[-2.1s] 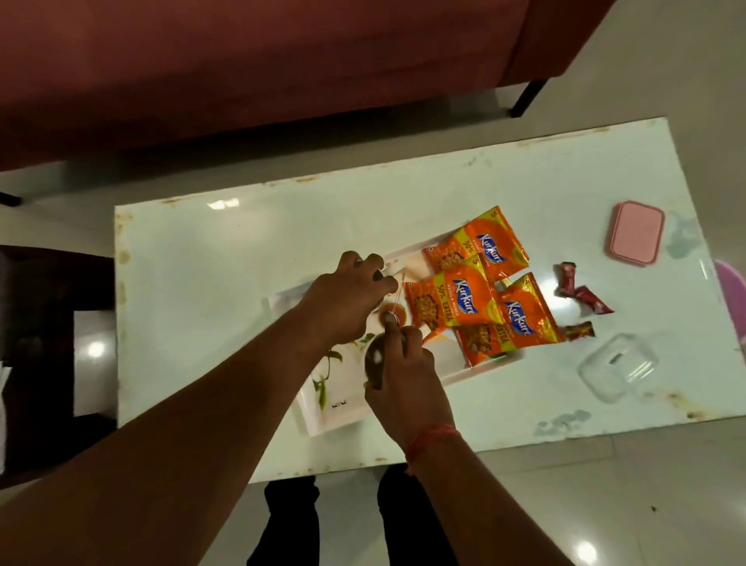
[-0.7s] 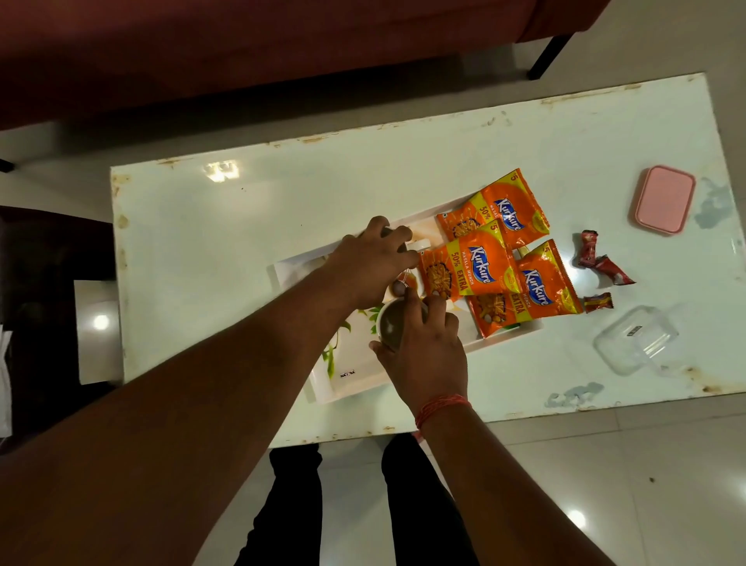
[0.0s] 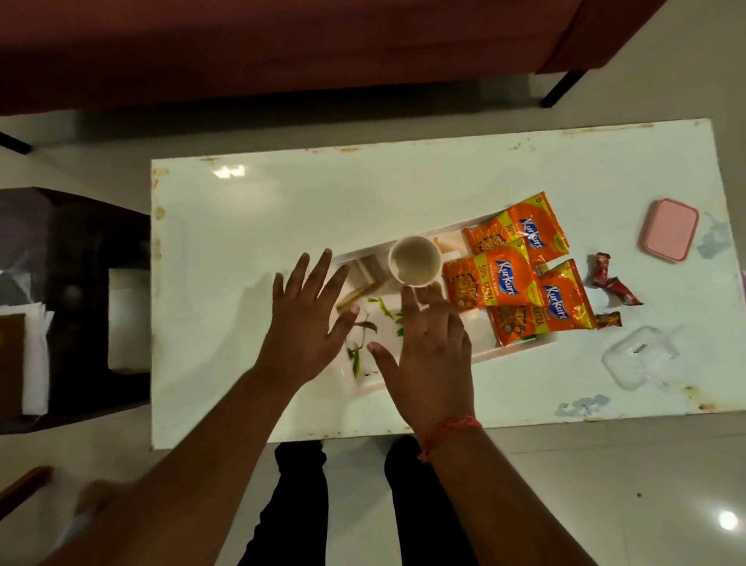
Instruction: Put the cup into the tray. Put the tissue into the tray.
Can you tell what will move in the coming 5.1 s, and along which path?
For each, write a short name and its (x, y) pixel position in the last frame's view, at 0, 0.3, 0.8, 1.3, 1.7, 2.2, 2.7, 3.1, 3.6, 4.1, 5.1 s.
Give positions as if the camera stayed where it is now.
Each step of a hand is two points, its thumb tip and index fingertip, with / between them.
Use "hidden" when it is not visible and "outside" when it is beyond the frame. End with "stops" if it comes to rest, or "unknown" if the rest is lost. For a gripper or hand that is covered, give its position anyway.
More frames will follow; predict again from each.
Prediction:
wooden napkin holder: (9, 364) (9, 364) (38, 362) (52, 344) (216, 314) (359, 315) (361, 309) (366, 315) stops
stack of white tissues: (33, 356) (33, 356) (33, 356) (33, 356) (33, 356) (33, 356) (33, 356) (33, 356) (34, 349) (66, 356) (334, 343)
left hand: (354, 306)/(344, 268) (193, 303)/(186, 262) outside outside (102, 303)/(142, 289) (323, 302)/(356, 303) (324, 297)/(339, 294) (202, 317)/(222, 305) outside (24, 385)/(8, 376) (307, 350)/(314, 336)
right hand: (373, 340)/(411, 285) (216, 332)/(249, 269) outside outside (172, 303)/(177, 288) (355, 320)/(347, 305) (352, 330)/(364, 289) (237, 348)/(256, 294) (15, 364)/(57, 324) (29, 347)/(55, 337) (352, 340)/(351, 317)

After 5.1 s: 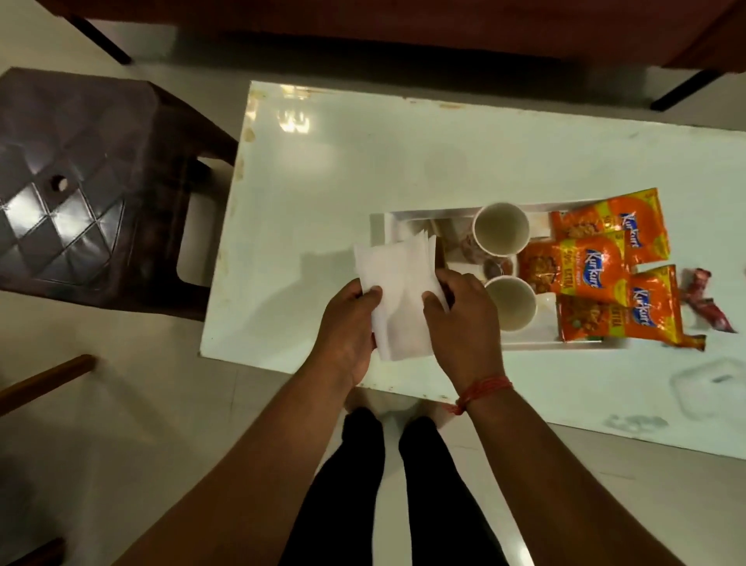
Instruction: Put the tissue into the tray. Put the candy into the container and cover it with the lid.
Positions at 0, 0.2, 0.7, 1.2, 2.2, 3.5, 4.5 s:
stack of white tissues: (400, 295) (393, 302) (388, 283) (414, 280) hidden (454, 226) (454, 226)
white serving tray: (501, 278) (501, 278) (501, 278) (501, 278) (501, 278) (482, 274) (501, 263)
left hand: (379, 291)/(388, 280) (391, 298)/(405, 283) (386, 275)/(389, 271) (416, 239)/(401, 207) (458, 261)/(464, 242) (379, 242)/(386, 261) (401, 195)/(419, 227)
right hand: (428, 292)/(430, 270) (415, 301)/(412, 275) (409, 304)/(405, 286) (416, 318)/(414, 319) (493, 333)/(491, 330) (716, 220)/(672, 252) outside/(668, 257)

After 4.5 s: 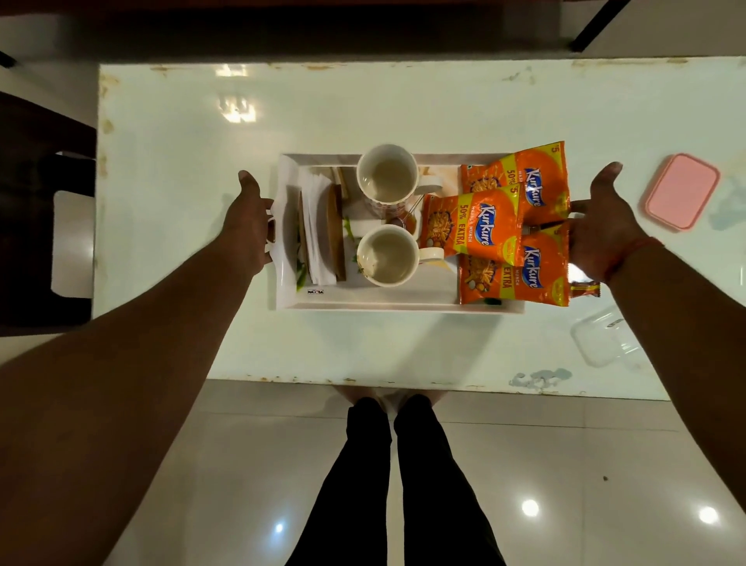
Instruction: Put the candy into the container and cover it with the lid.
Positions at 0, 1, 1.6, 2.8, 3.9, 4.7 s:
white serving tray: (399, 232) (399, 220) (409, 219) stops
red wrapped candy: (589, 230) (589, 230) (589, 230) (589, 230) (589, 230) (669, 295)
red wrapped candy: (605, 257) (605, 257) (605, 257) (598, 250) hidden (638, 328)
gold and brown wrapped candy: (585, 289) (585, 289) (585, 289) (601, 287) (663, 348) (663, 348)
left hand: (249, 171)/(285, 205) (259, 154)/(282, 187) (422, 211)/(404, 154) (584, 304)/(586, 279) (647, 337)/(623, 306) (661, 347)/(622, 296)
right hand: (611, 161)/(551, 202) (608, 157)/(548, 189) (473, 226)/(520, 181) (615, 256)/(623, 242) (666, 298)/(670, 272) (674, 304)/(681, 293)

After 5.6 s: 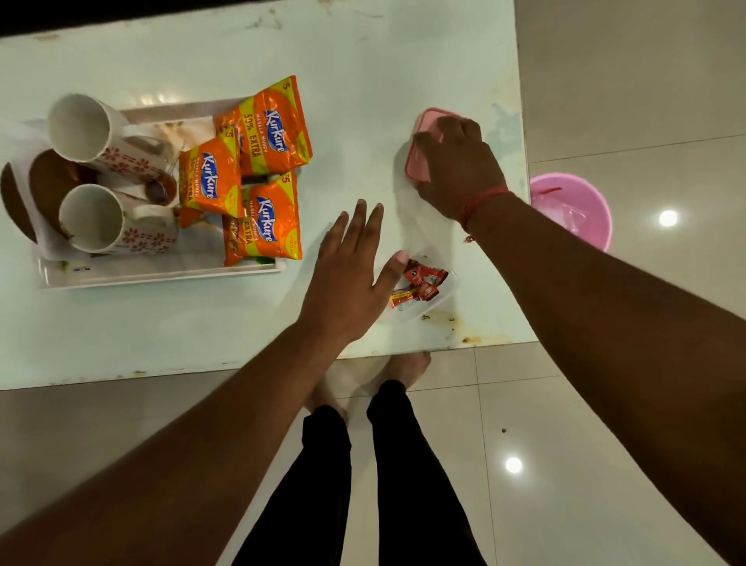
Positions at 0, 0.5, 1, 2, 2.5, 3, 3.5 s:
pink lid: (431, 142) (419, 203) (421, 284) (419, 284) (418, 276) (358, 178) (354, 179)
clear plastic container: (417, 286) (417, 286) (417, 286) (415, 295) (415, 286) (360, 189) (355, 188)
left hand: (404, 254)/(377, 205) (385, 212)/(383, 180) (393, 258)/(394, 249) (410, 275)/(424, 239) (391, 277)/(402, 250) (353, 198)/(334, 171) (350, 186)/(328, 149)
right hand: (420, 182)/(424, 137) (445, 180)/(432, 169) (454, 289)/(464, 294) (445, 282)/(451, 273) (425, 296)/(440, 281) (388, 194)/(387, 164) (386, 175)/(407, 143)

